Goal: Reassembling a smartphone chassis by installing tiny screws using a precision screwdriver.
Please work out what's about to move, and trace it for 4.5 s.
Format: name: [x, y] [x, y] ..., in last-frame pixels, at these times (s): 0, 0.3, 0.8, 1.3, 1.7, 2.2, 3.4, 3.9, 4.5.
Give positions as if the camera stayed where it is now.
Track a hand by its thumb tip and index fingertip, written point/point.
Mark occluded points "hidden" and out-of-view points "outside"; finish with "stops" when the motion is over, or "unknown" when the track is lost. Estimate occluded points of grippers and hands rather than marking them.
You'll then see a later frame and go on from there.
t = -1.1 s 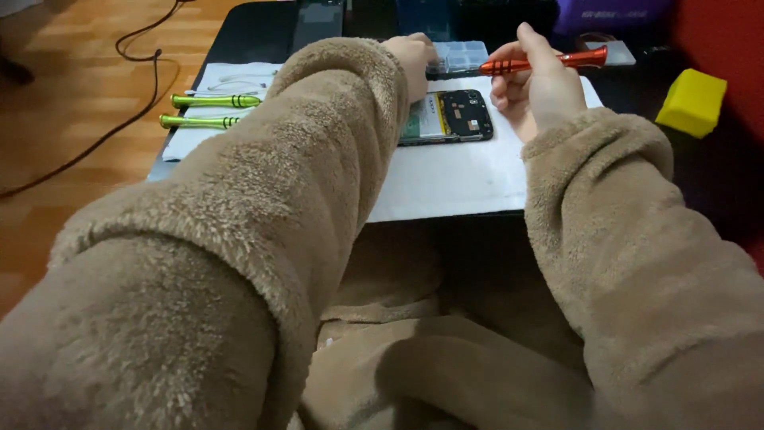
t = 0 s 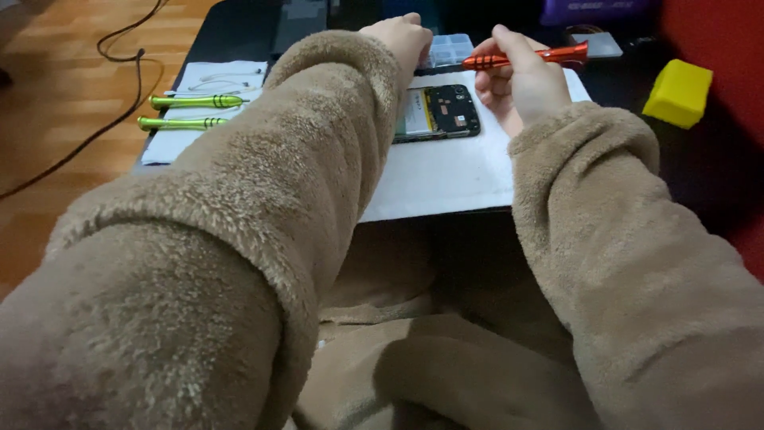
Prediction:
red precision screwdriver: [516, 60] [515, 58] [515, 60] [515, 61] [514, 61] [514, 60] [508, 60] [388, 15] [381, 40]
left hand: [413, 83]/[423, 62] [417, 88]/[425, 47] [406, 82]/[418, 47] [412, 67]/[421, 55] [417, 67]/[423, 57] [426, 55]/[423, 40] [334, 86]/[324, 82] [323, 82]/[315, 76] [322, 85]/[320, 80]
right hand: [497, 28]/[476, 53] [496, 29]/[477, 53] [493, 31]/[474, 54] [492, 31]/[476, 56] [490, 33]/[475, 57] [491, 32]/[475, 56] [480, 32]/[471, 50] [346, 18]/[352, 37] [343, 43]/[350, 59]

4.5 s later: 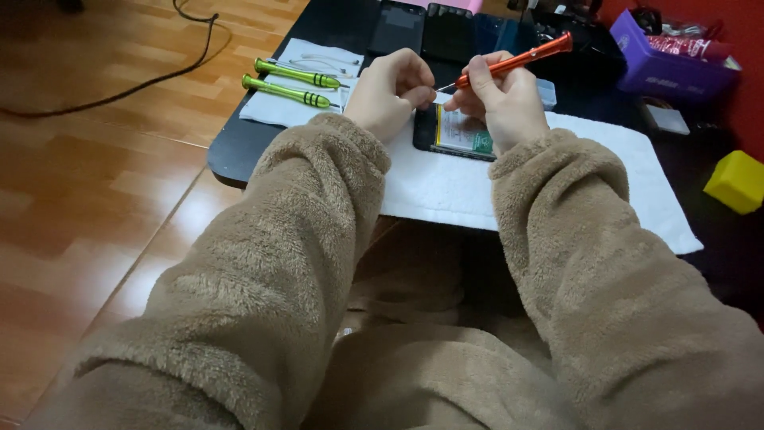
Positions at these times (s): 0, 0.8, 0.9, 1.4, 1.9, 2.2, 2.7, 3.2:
red precision screwdriver: [505, 64] [500, 71] [498, 73] [496, 62] [449, 16] [453, 26] [444, 38] [444, 29]
left hand: [429, 90]/[431, 85] [428, 90]/[428, 86] [428, 90]/[427, 84] [428, 94]/[430, 88] [397, 92]/[418, 63] [394, 101]/[419, 67] [403, 98]/[418, 66] [440, 80]/[434, 65]
right hand: [470, 58]/[468, 73] [461, 70]/[459, 75] [459, 74]/[455, 77] [457, 65]/[451, 77] [421, 44]/[436, 41] [425, 51]/[441, 43] [419, 62]/[433, 63] [405, 45]/[448, 74]

